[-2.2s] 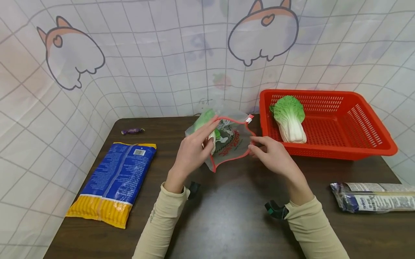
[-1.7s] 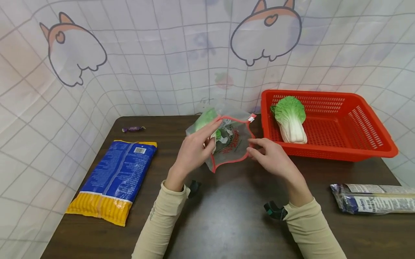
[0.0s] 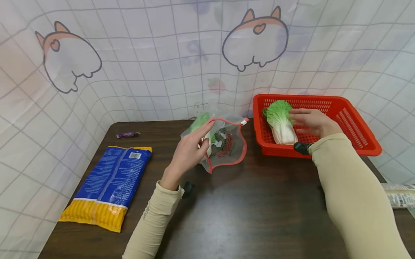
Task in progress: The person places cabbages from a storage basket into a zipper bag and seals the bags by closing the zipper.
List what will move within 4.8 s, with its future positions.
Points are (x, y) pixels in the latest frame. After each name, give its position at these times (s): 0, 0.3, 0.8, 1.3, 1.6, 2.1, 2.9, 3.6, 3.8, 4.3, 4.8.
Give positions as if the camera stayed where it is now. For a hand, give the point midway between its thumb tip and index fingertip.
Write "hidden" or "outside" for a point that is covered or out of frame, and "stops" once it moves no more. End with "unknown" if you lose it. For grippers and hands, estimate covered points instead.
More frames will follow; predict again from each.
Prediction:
clear Toy Story zipper bag with red seal: (217, 140) (216, 139) (215, 138) (214, 139) (215, 137) (215, 136) (214, 135) (210, 136) (203, 137) (210, 129) (214, 132)
green and white napa cabbage: (281, 122) (281, 122) (284, 123) (290, 121) (289, 122) (292, 117) (283, 115) (248, 134) (237, 141) (230, 149) (228, 141)
green and white napa cabbage: (203, 128) (203, 128) (203, 128) (203, 128) (203, 128) (203, 128) (200, 136) (200, 136) (197, 143) (196, 144) (199, 147)
left hand: (209, 130) (208, 129) (206, 129) (205, 129) (206, 127) (206, 126) (202, 121) (203, 117) (202, 116) (204, 114) (209, 120)
right hand: (285, 114) (281, 112) (276, 125) (283, 123) (283, 124) (287, 117) (283, 121) (267, 145) (255, 151) (240, 160) (232, 139)

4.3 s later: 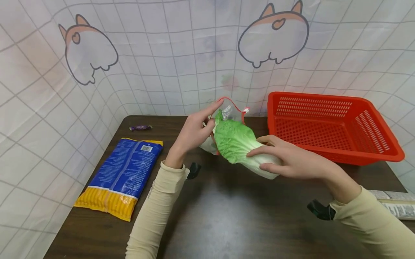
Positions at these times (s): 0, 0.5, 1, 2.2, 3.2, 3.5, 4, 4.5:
clear Toy Story zipper bag with red seal: (222, 126) (226, 129) (230, 130) (234, 122) (228, 135) (224, 134) (221, 128) (222, 123)
green and white napa cabbage: (244, 147) (242, 139) (240, 135) (237, 117) (233, 135) (228, 134) (226, 130) (227, 127)
green and white napa cabbage: (208, 140) (211, 144) (215, 146) hidden (212, 145) (209, 142) (210, 142) (211, 135)
left hand: (217, 111) (222, 117) (224, 119) (223, 115) (220, 115) (212, 113) (206, 148) (205, 146)
right hand: (252, 159) (245, 137) (238, 134) (236, 132) (247, 120) (248, 115) (238, 99) (247, 95)

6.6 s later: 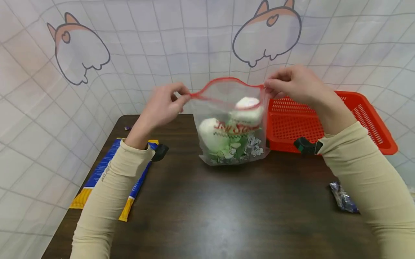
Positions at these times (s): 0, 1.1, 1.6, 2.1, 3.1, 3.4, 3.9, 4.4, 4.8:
clear Toy Story zipper bag with red seal: (231, 124) (229, 114) (224, 103) (227, 121) (232, 136) (231, 136) (232, 137) stops
green and white napa cabbage: (246, 121) (249, 107) (246, 100) (248, 121) (252, 136) (250, 137) stops
green and white napa cabbage: (215, 138) (210, 125) (200, 116) (204, 131) (211, 146) (210, 145) (210, 145) (210, 144) (213, 150)
left hand: (189, 98) (176, 86) (175, 80) (177, 86) (180, 107) (182, 110) (184, 110) (200, 99) (253, 114)
right hand: (264, 85) (271, 79) (274, 77) (277, 85) (279, 103) (279, 110) (282, 112) (278, 113) (274, 115)

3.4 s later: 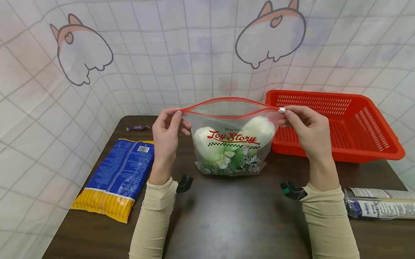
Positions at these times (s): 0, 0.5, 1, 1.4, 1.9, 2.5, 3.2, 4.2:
green and white napa cabbage: (211, 147) (211, 148) (211, 146) (214, 152) (213, 154) (217, 159) (219, 159) (219, 156)
left hand: (183, 112) (185, 112) (201, 100) (256, 116) (256, 117) (273, 119) (272, 118) (260, 117)

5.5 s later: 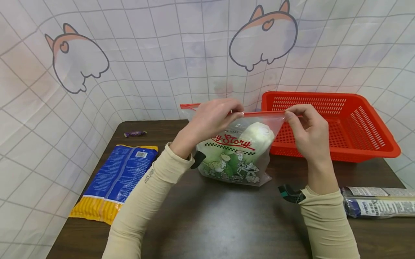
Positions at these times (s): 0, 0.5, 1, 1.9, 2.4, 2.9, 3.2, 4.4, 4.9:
clear Toy Story zipper bag with red seal: (234, 145) (234, 145) (236, 144) (244, 143) (247, 142) stops
green and white napa cabbage: (251, 145) (251, 145) (254, 144) (262, 142) (266, 141) (266, 140) (267, 140) stops
green and white napa cabbage: (213, 155) (213, 153) (215, 153) (221, 151) (224, 150) stops
left hand: (241, 117) (239, 117) (239, 117) (234, 115) (230, 115) (225, 114) (223, 114) (213, 115) (208, 115)
right hand: (284, 115) (282, 116) (285, 115) (294, 111) (299, 109) (299, 109) (300, 108) stops

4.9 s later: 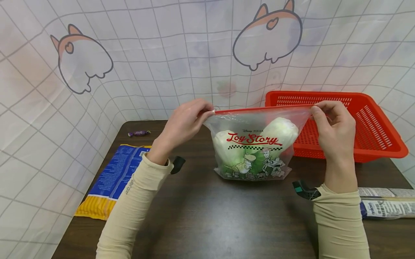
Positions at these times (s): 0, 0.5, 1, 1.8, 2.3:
clear Toy Story zipper bag with red seal: (254, 142) (253, 142) (252, 143) (229, 150) hidden
green and white napa cabbage: (274, 141) (274, 141) (272, 142) (250, 148) hidden
green and white napa cabbage: (231, 150) (231, 150) (229, 150) (206, 157) hidden
left hand: (212, 115) (204, 115) (202, 117) (183, 118) unknown
right hand: (309, 107) (309, 107) (306, 110) (278, 121) unknown

